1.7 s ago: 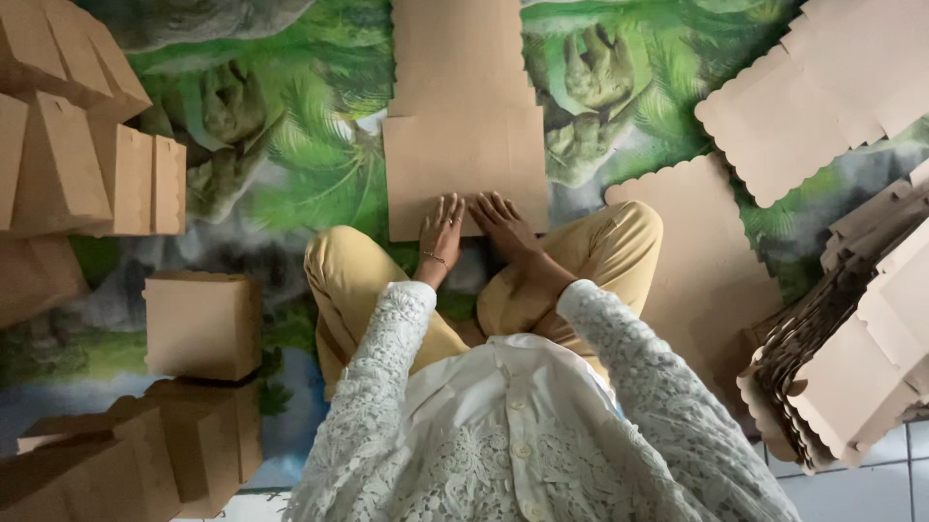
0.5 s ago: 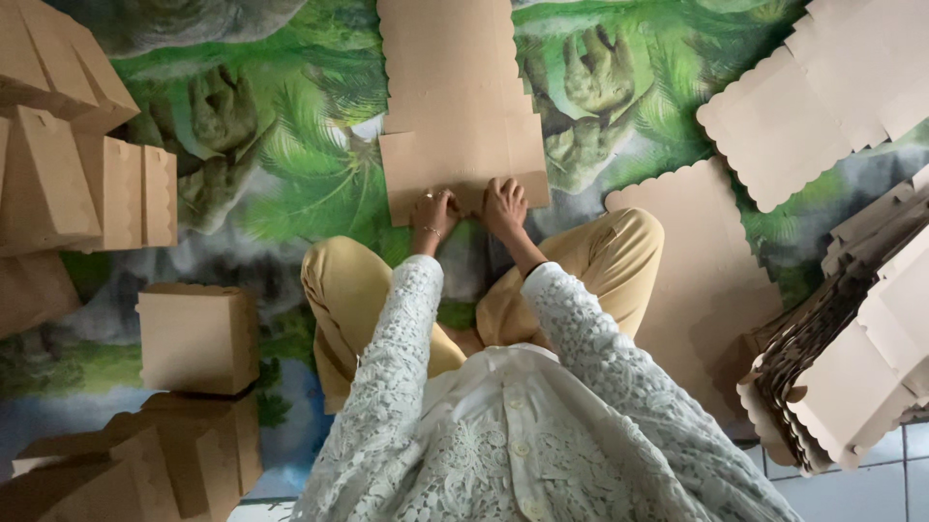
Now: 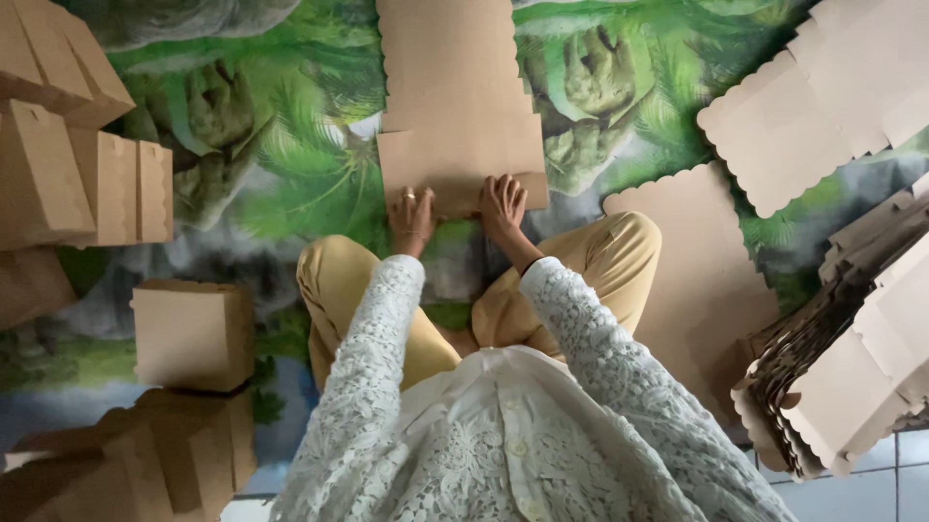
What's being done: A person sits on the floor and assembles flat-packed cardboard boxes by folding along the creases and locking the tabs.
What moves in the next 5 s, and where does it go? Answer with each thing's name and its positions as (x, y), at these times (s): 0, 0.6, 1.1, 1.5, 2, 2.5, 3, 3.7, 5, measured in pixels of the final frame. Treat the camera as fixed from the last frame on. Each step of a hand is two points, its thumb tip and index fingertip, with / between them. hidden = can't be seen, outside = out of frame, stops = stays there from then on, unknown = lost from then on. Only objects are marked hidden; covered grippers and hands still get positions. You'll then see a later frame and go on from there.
brown scalloped cardboard box blank: (456, 94) (453, 98) (454, 101) (451, 101) (468, 154) (459, 132) (448, 111) (451, 123) (455, 124)
left hand: (441, 218)/(431, 196) (391, 216)/(367, 204) (370, 201)/(367, 189) (401, 200)/(397, 223) (450, 202)/(454, 190) (392, 180)/(409, 170) (398, 157)/(358, 146) (470, 187)/(447, 154) (430, 204)/(382, 158)
right hand: (486, 188)/(493, 193) (530, 206)/(556, 172) (561, 174)/(562, 164) (474, 218)/(473, 198) (498, 303)/(488, 258) (488, 123)/(461, 117) (463, 112)/(450, 83) (464, 181)/(458, 143) (532, 195)/(561, 136)

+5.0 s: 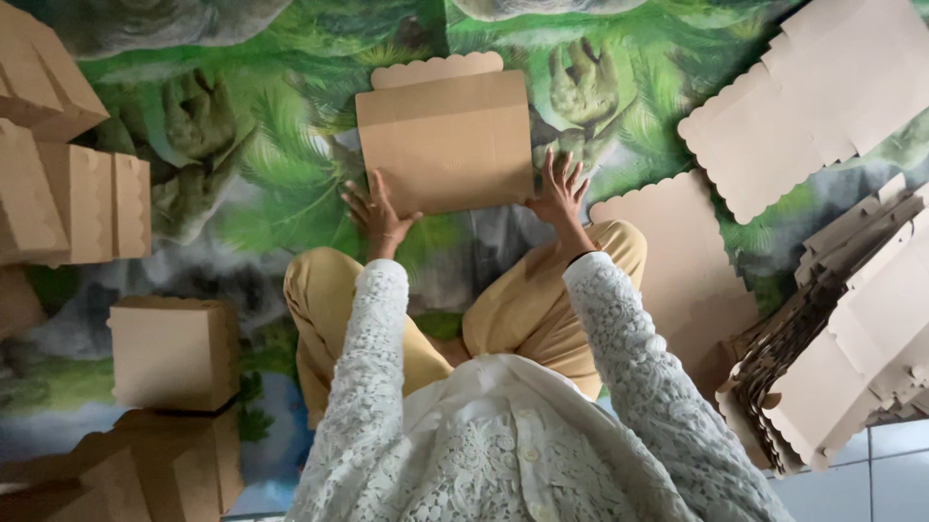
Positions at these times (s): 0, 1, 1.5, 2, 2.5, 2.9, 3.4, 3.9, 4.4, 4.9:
brown scalloped cardboard box blank: (444, 136) (452, 139) (467, 135) (472, 187) (462, 174) (456, 171) (453, 166) (454, 163) (455, 160) (452, 150)
left hand: (420, 216)/(371, 170) (411, 221)/(359, 182) (423, 226)/(360, 178) (415, 257)/(411, 251) (424, 233)/(423, 232) (423, 224)/(402, 228) (429, 224)/(433, 222) (461, 228)/(436, 224) stops
right hand: (522, 207)/(550, 148) (538, 182)/(550, 157) (552, 200)/(569, 146) (534, 252)/(540, 246) (521, 219)/(525, 223) (513, 207)/(528, 199) (483, 218)/(490, 213) (470, 227)/(491, 206) (517, 74)/(529, 102) (530, 100)/(545, 65)

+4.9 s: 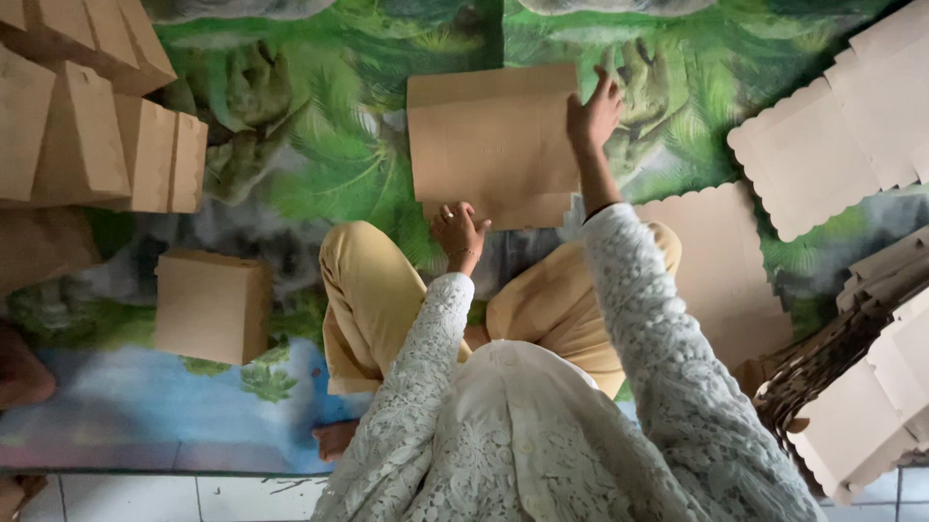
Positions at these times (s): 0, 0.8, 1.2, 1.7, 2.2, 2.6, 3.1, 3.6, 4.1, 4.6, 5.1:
brown scalloped cardboard box blank: (492, 145) (494, 149) (493, 149) (489, 150) (489, 153) (499, 154) (480, 115) (487, 160) (436, 164) stops
left hand: (487, 220)/(470, 214) (471, 226)/(468, 208) (450, 234)/(433, 218) (433, 235)/(414, 218) (418, 212)/(415, 198) (448, 157)/(436, 151) (489, 167)/(523, 152) (474, 244)/(480, 224) (406, 199)/(379, 184) (494, 239)/(496, 203) (505, 237)/(513, 225)
right hand: (577, 101)/(596, 67) (498, 229)/(509, 211) (510, 228)/(528, 203) (546, 231)/(565, 198) (577, 216)/(575, 208) (589, 206)/(583, 194) (635, 223)/(622, 213) (536, 246)/(535, 210) (538, 257)/(534, 212) (545, 252)/(553, 195) (553, 223)/(551, 201)

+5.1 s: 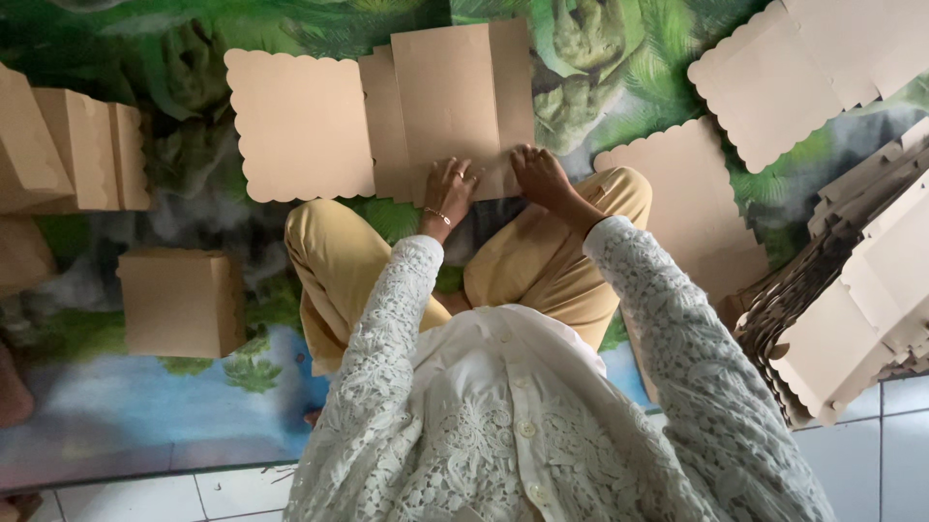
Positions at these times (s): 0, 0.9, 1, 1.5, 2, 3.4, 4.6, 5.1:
left hand: (470, 193)/(476, 179) (485, 190)/(499, 173) (482, 189)/(499, 168) (485, 193)/(491, 186) (487, 189)/(484, 159) (491, 187)/(485, 167) (493, 162)/(492, 163) (499, 153)/(490, 155)
right hand: (518, 173)/(512, 150) (509, 177)/(503, 164) (511, 176)/(502, 166) (544, 150)/(559, 138) (511, 168)/(506, 164) (512, 163)/(518, 161) (507, 156)/(520, 137) (508, 160)/(525, 138)

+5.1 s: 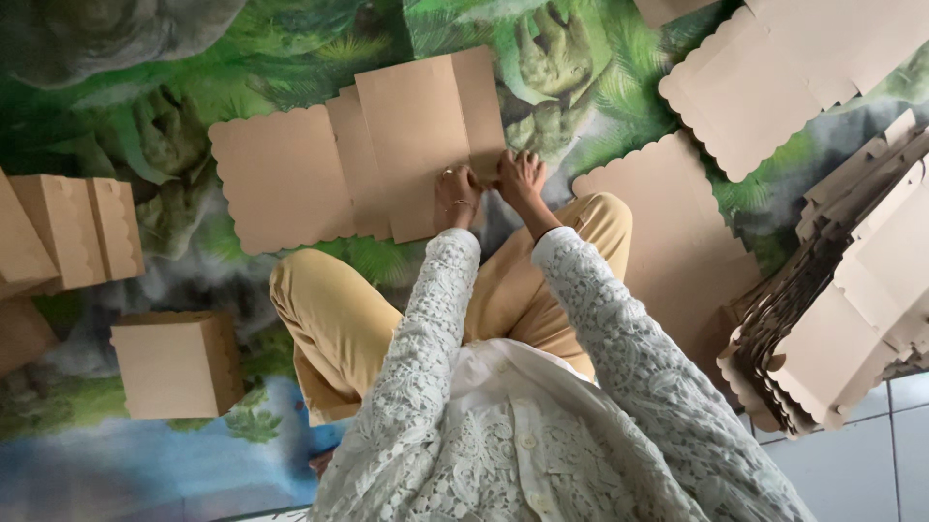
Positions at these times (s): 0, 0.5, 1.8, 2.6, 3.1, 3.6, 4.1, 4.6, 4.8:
left hand: (481, 179)/(472, 183) (478, 184)/(468, 182) (432, 209)/(425, 205) (430, 197)/(428, 188) (431, 204)/(429, 193) (431, 198)/(423, 177) (411, 205)/(392, 194) (393, 206)/(369, 201) (386, 209)/(366, 208)
right hand: (492, 185)/(506, 162) (500, 179)/(501, 163) (486, 213)/(486, 204) (467, 181)/(476, 174) (450, 186)/(448, 177) (450, 198)/(451, 176) (461, 195)/(475, 166) (475, 193)/(483, 166) (476, 196)/(485, 168)

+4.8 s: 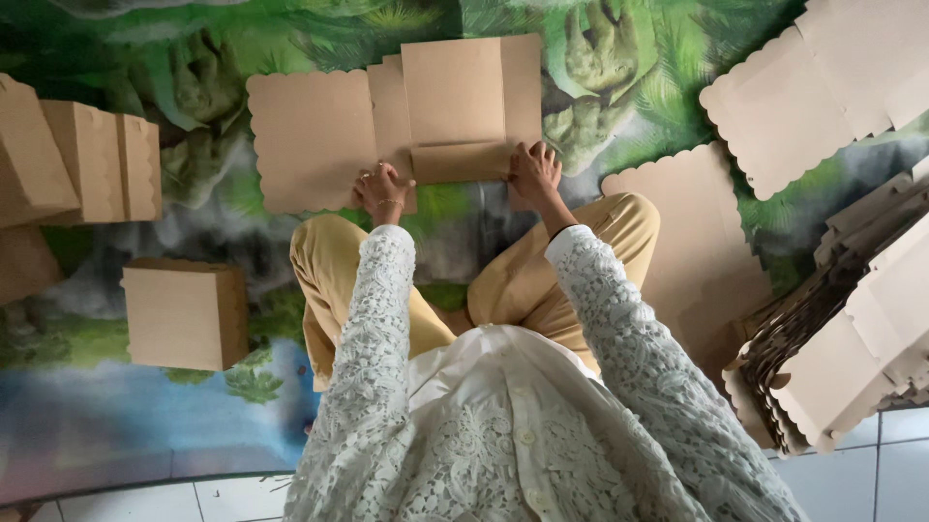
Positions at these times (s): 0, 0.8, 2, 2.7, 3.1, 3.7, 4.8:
brown scalloped cardboard box blank: (399, 126) (435, 114) (446, 118) (445, 120) (446, 122) (472, 98) (503, 103)
left hand: (414, 181)/(394, 178) (440, 201)/(441, 170) (441, 178)/(433, 176) (435, 182)/(418, 174) (434, 187)/(417, 180) (445, 197)/(436, 177) (439, 178)/(440, 161)
right hand: (507, 178)/(519, 152) (489, 166)/(481, 172) (466, 175)/(468, 164) (472, 177)/(462, 164) (470, 165)/(467, 167) (496, 164)/(489, 153) (482, 174)/(476, 159)

